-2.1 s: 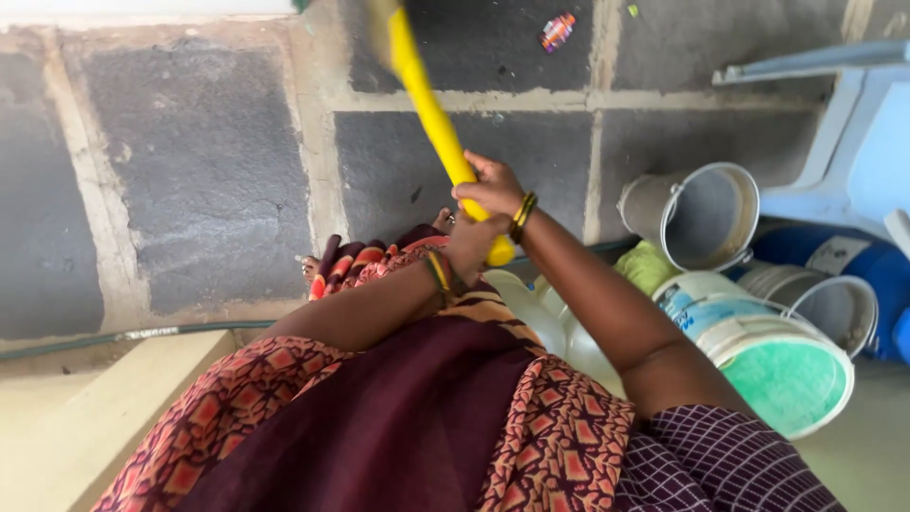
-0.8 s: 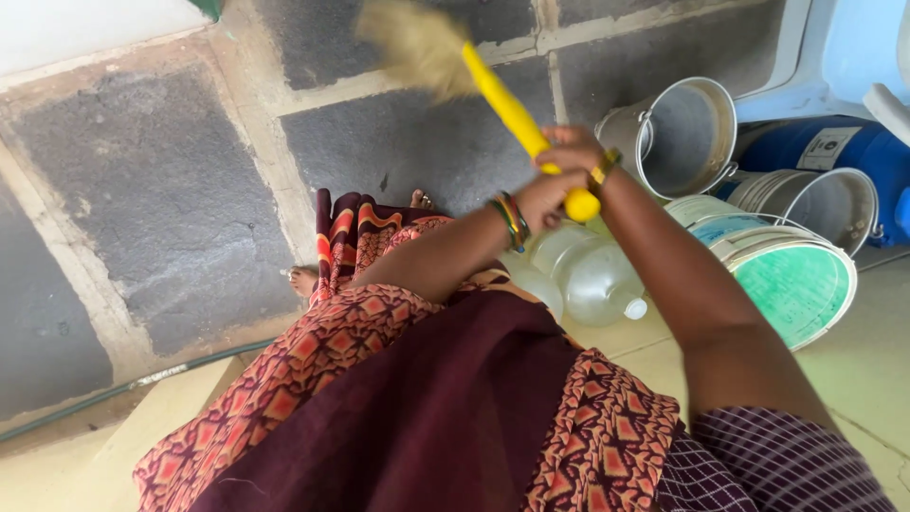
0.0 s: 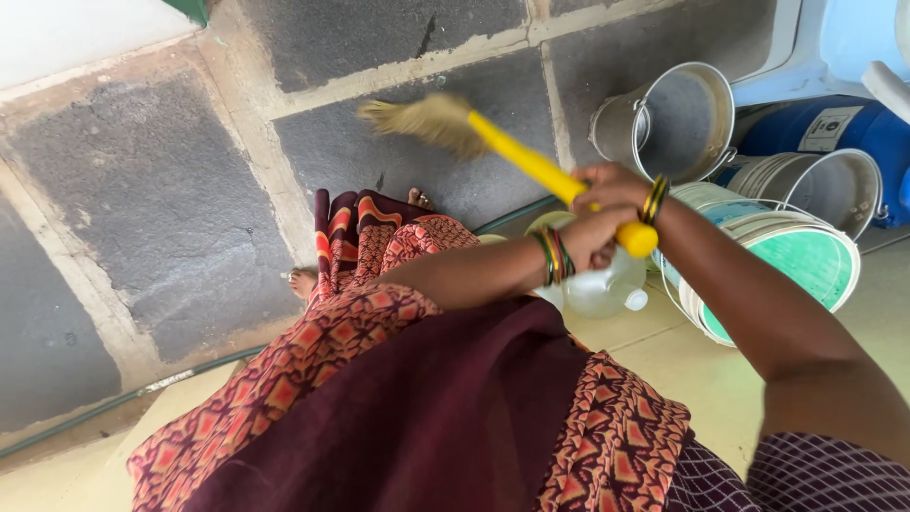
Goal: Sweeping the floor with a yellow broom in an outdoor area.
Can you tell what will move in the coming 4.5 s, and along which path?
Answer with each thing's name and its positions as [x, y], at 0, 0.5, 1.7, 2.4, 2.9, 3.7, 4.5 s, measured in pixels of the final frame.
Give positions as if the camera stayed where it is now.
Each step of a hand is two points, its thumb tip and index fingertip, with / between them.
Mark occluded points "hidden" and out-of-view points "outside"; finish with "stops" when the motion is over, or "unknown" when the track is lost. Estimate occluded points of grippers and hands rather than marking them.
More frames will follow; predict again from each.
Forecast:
yellow broom: [500, 142] [443, 8] outside outside outside outside outside
left hand: [637, 210]/[623, 230] [524, 174]/[519, 178] outside outside unknown
right hand: [575, 207]/[572, 176] [463, 129]/[476, 80] outside outside outside outside outside

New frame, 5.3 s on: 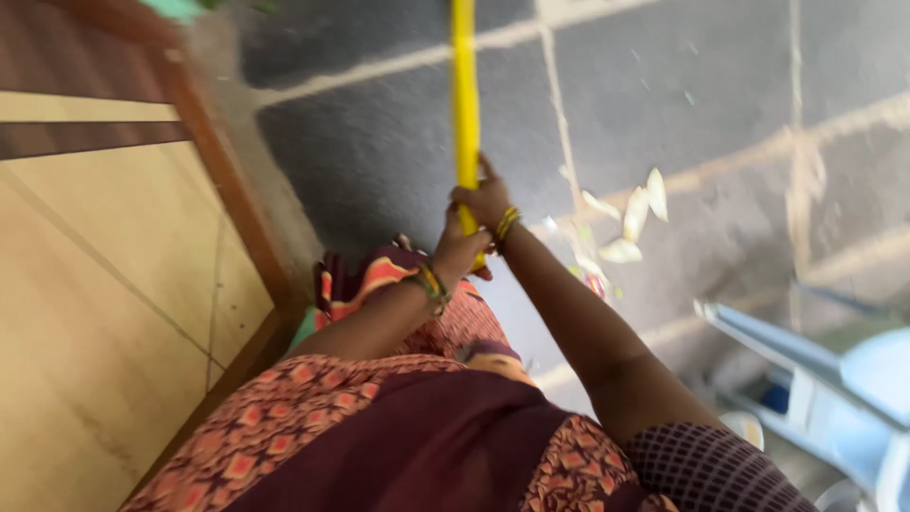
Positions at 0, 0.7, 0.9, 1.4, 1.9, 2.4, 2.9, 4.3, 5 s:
yellow broom: [464, 78] [639, 253] [679, 320] [595, 414] [572, 228] [621, 313] [524, 341] [591, 224] [526, 436]
left hand: [495, 234]/[479, 201] [591, 347]/[593, 305] [598, 399]/[622, 345] [540, 371]/[537, 366] [504, 229]/[497, 230] [527, 323]/[550, 296] [476, 322]/[469, 313] [516, 267]/[524, 239] [482, 390]/[488, 375]
right hand: [456, 192]/[481, 156] [583, 290]/[603, 272] [622, 329]/[617, 317] [553, 347]/[536, 337] [501, 185]/[482, 188] [565, 291]/[558, 291] [484, 289]/[474, 287] [522, 211]/[514, 210] [499, 385]/[491, 381]

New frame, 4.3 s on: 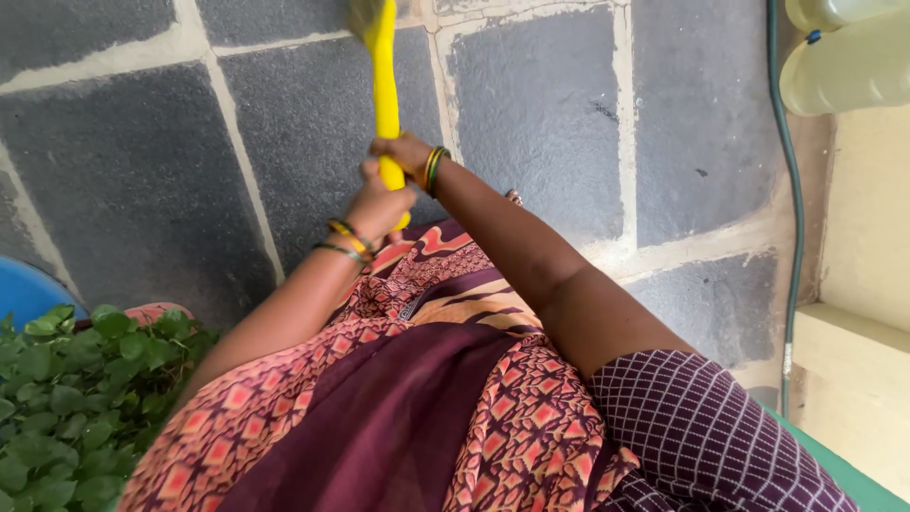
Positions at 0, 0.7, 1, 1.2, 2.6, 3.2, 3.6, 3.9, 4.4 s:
yellow broom: [385, 78] [632, 173] [620, 219] [638, 182] [750, 212] [769, 87] outside outside outside
left hand: [413, 194]/[388, 173] [557, 224]/[550, 205] [577, 243]/[566, 244] [587, 201]/[576, 170] [670, 223]/[667, 215] [705, 111]/[695, 116] [660, 10]/[657, 17] [668, 19]/[660, 30] outside
right hand: [370, 153]/[372, 157] [567, 191]/[562, 197] [565, 221]/[559, 222] [567, 184]/[561, 188] [689, 200]/[688, 212] [697, 91]/[691, 105] [625, 2]/[643, 1] outside outside

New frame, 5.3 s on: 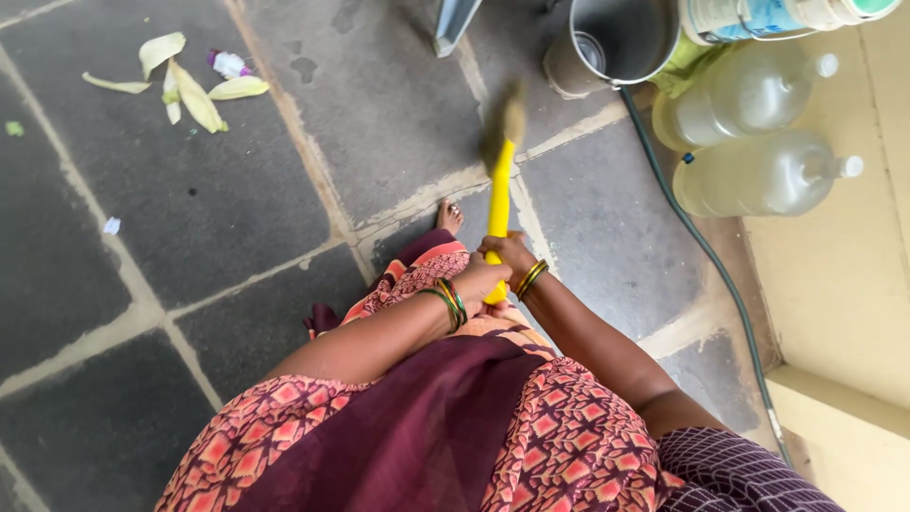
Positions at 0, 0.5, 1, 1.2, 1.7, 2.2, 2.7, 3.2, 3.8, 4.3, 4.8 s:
yellow broom: [502, 178] [530, 63] [529, 30] [514, 39] [378, 66] outside outside outside outside outside outside
left hand: [509, 269]/[499, 259] [569, 194]/[553, 185] [587, 133]/[560, 125] [581, 173]/[571, 174] [354, 153]/[361, 168] [380, 63]/[369, 69] [344, 44]/[346, 50] outside outside outside outside
right hand: [479, 244]/[480, 240] [534, 171]/[545, 150] [553, 111]/[558, 82] [539, 139]/[547, 119] [330, 151]/[337, 166] [348, 61]/[359, 36] [323, 49]/[353, 44] outside outside outside outside

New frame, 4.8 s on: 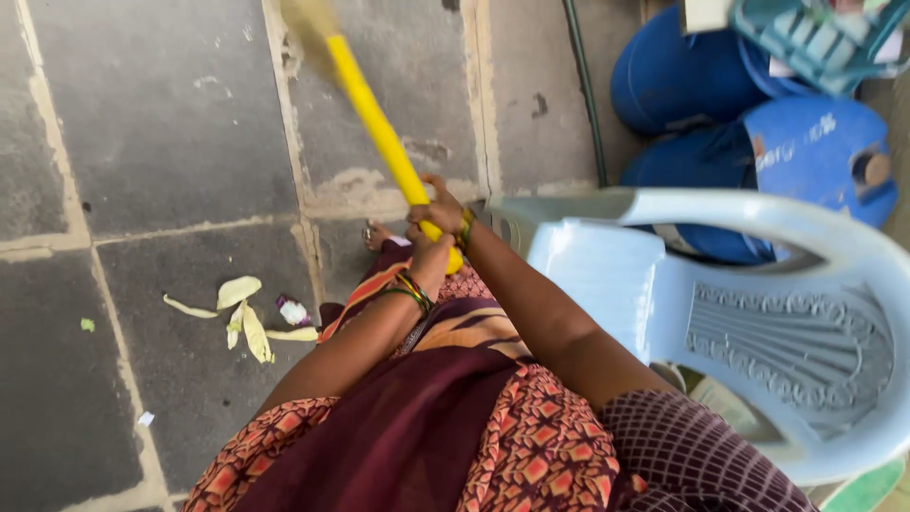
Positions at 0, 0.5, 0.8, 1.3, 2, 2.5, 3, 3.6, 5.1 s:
yellow broom: [361, 97] [481, 117] [363, 77] outside outside outside outside outside outside
left hand: [452, 232]/[442, 226] [438, 186]/[438, 188] [349, 203]/[354, 204] [319, 72]/[293, 90] outside outside outside outside outside
right hand: [410, 214]/[415, 174] [429, 163]/[454, 166] [330, 191]/[349, 186] [278, 89]/[272, 66] outside outside outside outside outside

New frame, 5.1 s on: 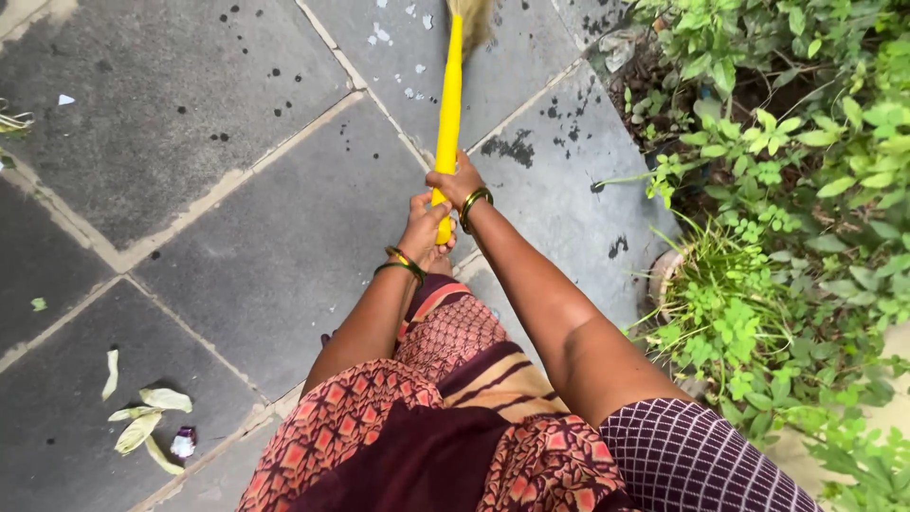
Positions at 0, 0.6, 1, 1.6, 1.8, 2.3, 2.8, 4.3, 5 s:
yellow broom: [452, 82] [454, 39] [465, 67] [320, 30] [336, 71] [263, 115] [343, 355] [310, 425] [329, 380]
left hand: [447, 203]/[439, 198] [475, 164]/[474, 166] [456, 238]/[454, 229] [382, 157]/[370, 154] [362, 242]/[358, 235] [353, 242]/[331, 234] [363, 457]/[364, 449] [430, 346]/[429, 340] [391, 322]/[410, 313]
right hand: [430, 177]/[446, 155] [455, 148]/[479, 110] [446, 211]/[467, 178] [355, 139]/[364, 95] [347, 217]/[362, 187] [317, 212]/[316, 184] [346, 416]/[353, 418] [406, 381]/[360, 365] [389, 317]/[377, 308]

